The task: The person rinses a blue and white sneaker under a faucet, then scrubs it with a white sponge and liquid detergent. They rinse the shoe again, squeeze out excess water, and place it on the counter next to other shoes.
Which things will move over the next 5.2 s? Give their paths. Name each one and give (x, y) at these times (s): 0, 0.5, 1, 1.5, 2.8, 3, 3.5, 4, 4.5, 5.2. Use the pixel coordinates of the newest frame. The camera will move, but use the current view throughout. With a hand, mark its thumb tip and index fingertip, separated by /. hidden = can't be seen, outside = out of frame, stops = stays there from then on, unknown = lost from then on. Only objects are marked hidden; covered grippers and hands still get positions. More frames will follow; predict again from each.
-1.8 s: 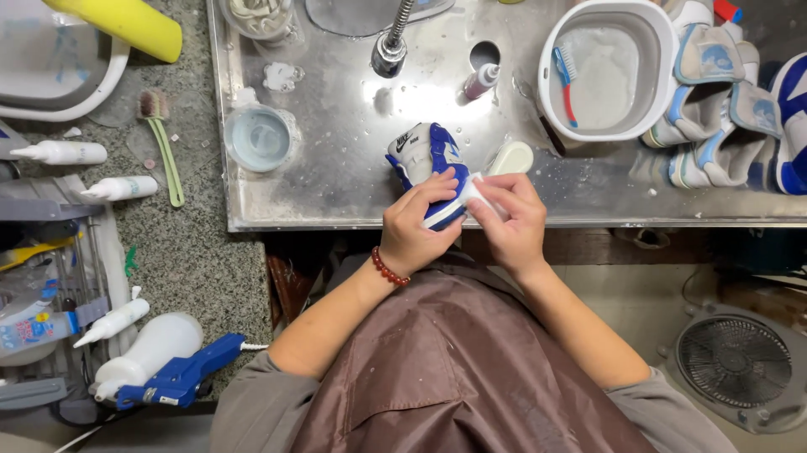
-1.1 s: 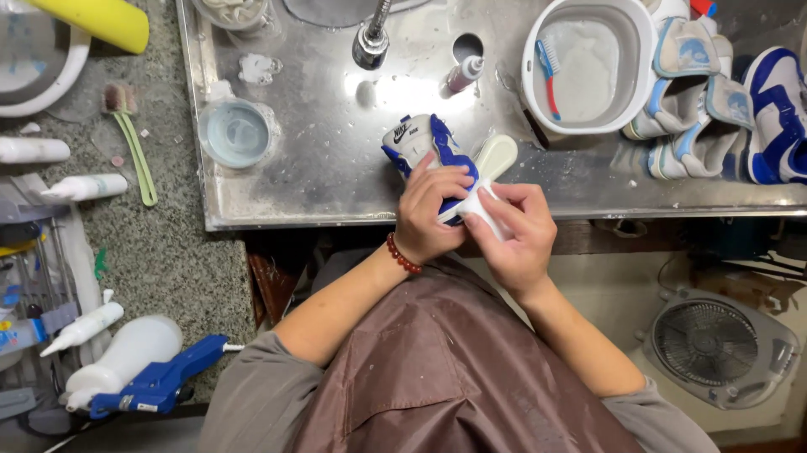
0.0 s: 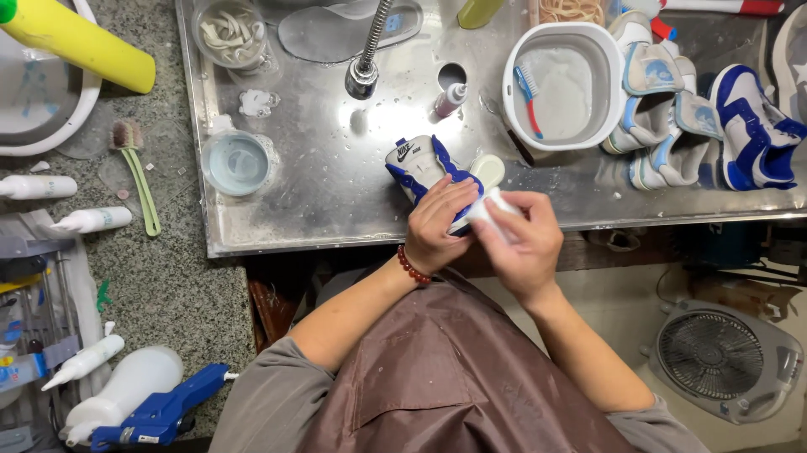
blue and white sneaker: (429, 176) (400, 181) (405, 177) (405, 178) (380, 193) (378, 192) (366, 187) (363, 187) (364, 187) (396, 178)
white sponge: (493, 211) (478, 207) (469, 218) (462, 224) (421, 201) (419, 190) (399, 178) (399, 169) (403, 164) (432, 162)
left hand: (480, 220)/(475, 193) (459, 218)/(450, 189) (463, 225)/(453, 185) (454, 218)/(446, 189) (394, 244)/(385, 222) (386, 237)/(371, 218) (362, 235)/(342, 216) (356, 228)/(336, 208) (354, 225)/(334, 203) (417, 215)/(408, 163)
right hand: (470, 229)/(480, 208) (459, 221)/(466, 198) (456, 230)/(464, 205) (454, 231)/(459, 211) (420, 203)/(421, 189) (412, 203)/(413, 184) (396, 194)/(393, 178) (399, 174)/(398, 164) (402, 167)/(401, 161) (437, 173)/(432, 157)

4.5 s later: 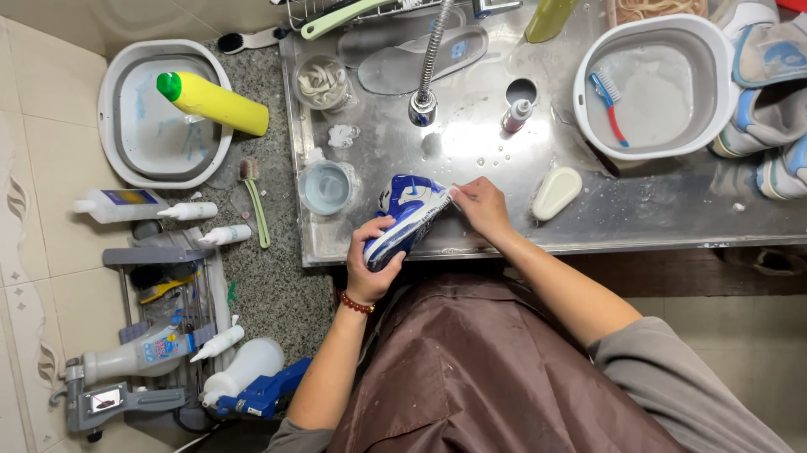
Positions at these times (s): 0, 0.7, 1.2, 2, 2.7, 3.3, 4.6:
blue and white sneaker: (409, 218) (429, 209) (439, 201) (442, 211) (436, 216) (430, 226) (429, 231)
white sponge: (453, 193) (465, 191) (519, 199) (503, 223) (547, 225) (527, 238) (476, 236)
left hand: (402, 252)/(382, 233) (453, 241)/(436, 195) (480, 233)/(472, 190) (491, 250)/(485, 197) (476, 257)/(457, 206) (469, 279)/(446, 209) (460, 292)/(447, 245)
right hand: (450, 196)/(451, 190) (470, 201)/(465, 187) (525, 184)/(505, 174) (509, 227)/(496, 205) (574, 204)/(536, 197) (558, 220)/(523, 217) (475, 245)/(468, 228)

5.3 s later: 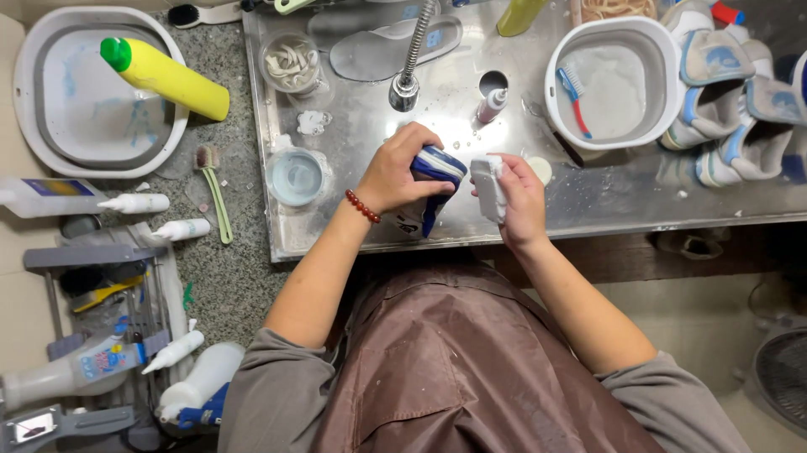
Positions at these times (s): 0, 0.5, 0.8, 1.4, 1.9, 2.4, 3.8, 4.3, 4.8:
blue and white sneaker: (431, 182) (421, 192) (418, 196) (409, 200) (407, 201) (406, 194) (402, 210) (401, 213) (402, 219)
white sponge: (488, 187) (488, 172) (478, 159) (440, 176) (436, 175) (439, 178) (414, 153) (421, 178) (421, 193)
left hand: (450, 187)/(438, 147) (435, 171)/(422, 145) (433, 177)/(425, 150) (421, 183)/(423, 156) (416, 183)/(412, 156) (392, 168)/(392, 142) (394, 125)/(379, 121) (393, 130)/(385, 130) (389, 137)/(386, 143)
right hand: (504, 164)/(490, 157) (502, 147)/(479, 137) (466, 180)/(468, 130) (447, 185)/(429, 180) (446, 184)/(425, 181) (439, 184)/(429, 181) (425, 170)/(409, 155) (429, 204)/(413, 192) (421, 202)/(410, 186)

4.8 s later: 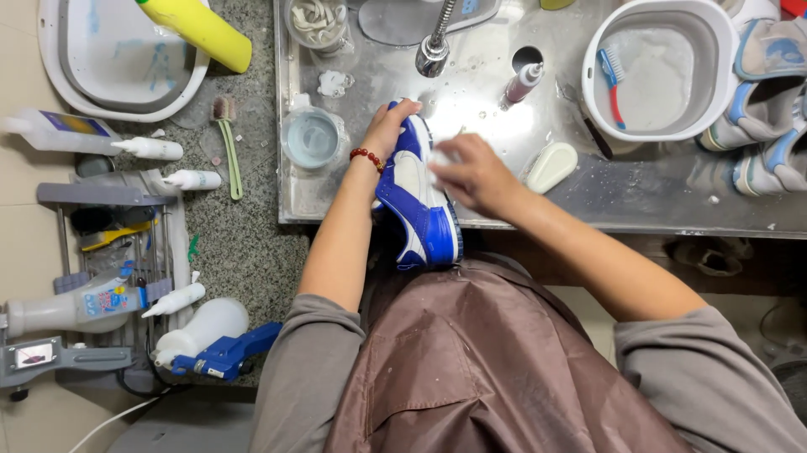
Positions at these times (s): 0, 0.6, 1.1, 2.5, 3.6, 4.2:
blue and white sneaker: (419, 191) (429, 193) (412, 154) (415, 159) (427, 156) (420, 164)
white sponge: (441, 164) (446, 145) (505, 172) (451, 142) (475, 149) (489, 148)
left hand: (416, 103)/(412, 111) (429, 110)/(421, 120) (366, 83)/(354, 78) (399, 158)/(370, 149) (405, 162)/(388, 150) (380, 165)/(363, 155)
right hand: (440, 174)/(431, 155) (445, 167)/(435, 149) (504, 157)/(490, 150) (449, 155)/(449, 143) (469, 145)/(476, 142) (487, 141)/(496, 140)

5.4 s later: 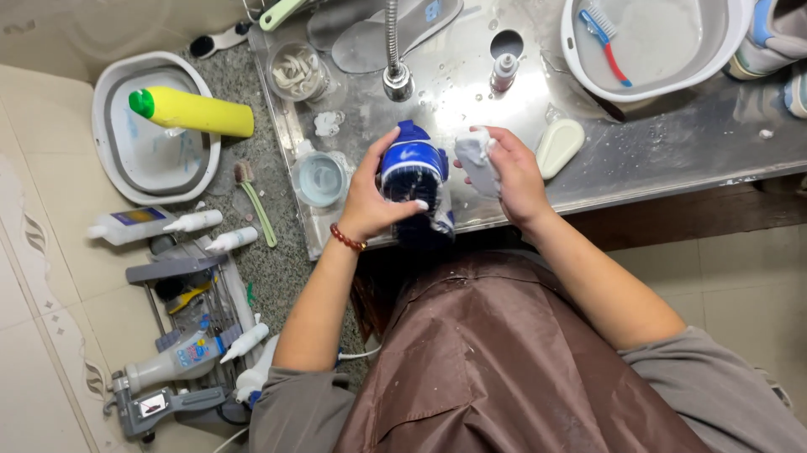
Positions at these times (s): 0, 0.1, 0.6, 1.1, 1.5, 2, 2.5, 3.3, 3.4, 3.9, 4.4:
blue and white sneaker: (415, 182) (420, 186) (415, 170) (407, 170) (409, 174) (408, 172) (421, 173) (398, 180) (395, 181) (401, 184) (400, 188)
white sponge: (477, 161) (485, 180) (472, 198) (458, 199) (463, 191) (451, 201) (484, 181) (486, 199) (483, 198) (443, 194) (428, 202)
left hand: (423, 206)/(398, 131) (437, 226)/(401, 157) (446, 206)/(415, 174) (441, 203)/(402, 173) (439, 208)/(402, 175) (441, 207)/(396, 180) (451, 205)/(421, 174) (425, 215)/(380, 184) (418, 216)/(373, 185) (421, 229)/(385, 183) (415, 229)/(376, 193)
right hand: (494, 148)/(472, 136) (496, 172)/(481, 154) (467, 208)/(469, 182) (454, 207)/(452, 187) (455, 203)/(453, 183) (444, 215)/(442, 194) (496, 166)/(475, 167) (501, 171)/(469, 173) (496, 171)/(464, 172) (442, 208)/(434, 191) (433, 215)/(425, 200)

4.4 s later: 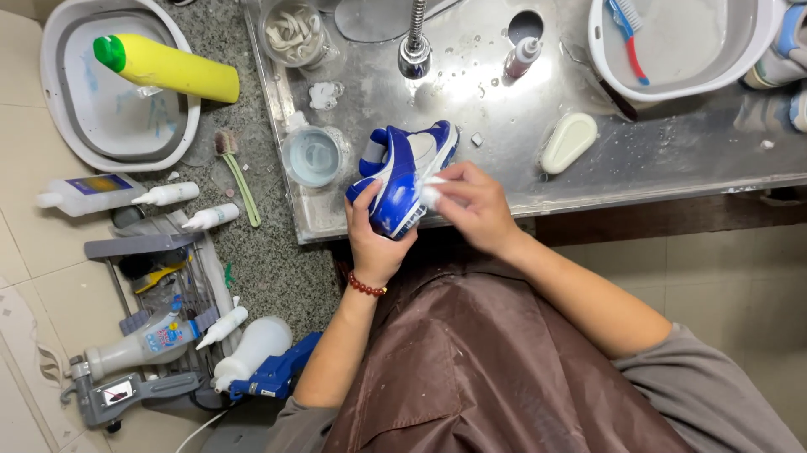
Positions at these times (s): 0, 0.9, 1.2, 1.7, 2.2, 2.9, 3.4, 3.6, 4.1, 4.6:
blue and white sneaker: (403, 176) (443, 146) (437, 148) (433, 148) (426, 156) (422, 155) (408, 164) (398, 169) (378, 196) (345, 237)
white sponge: (432, 194) (472, 187) (431, 204) (405, 214) (414, 201) (412, 205) (451, 226) (409, 212) (448, 202) (380, 138)
left hand: (415, 221)/(378, 181) (467, 170)/(461, 116) (457, 154)/(454, 108) (449, 139)/(442, 105) (445, 147)/(440, 116) (436, 153)/(428, 125) (397, 152)/(392, 131) (384, 161)/(374, 145) (329, 198)/(325, 197) (323, 256)/(318, 254)
right hand: (437, 208)/(429, 192) (507, 164)/(506, 138) (497, 184)/(482, 170) (471, 200)/(456, 191) (478, 179)/(464, 168) (472, 172)/(460, 153) (462, 205)/(456, 193) (425, 185)/(421, 160) (473, 149)/(442, 153) (388, 113)/(396, 107)

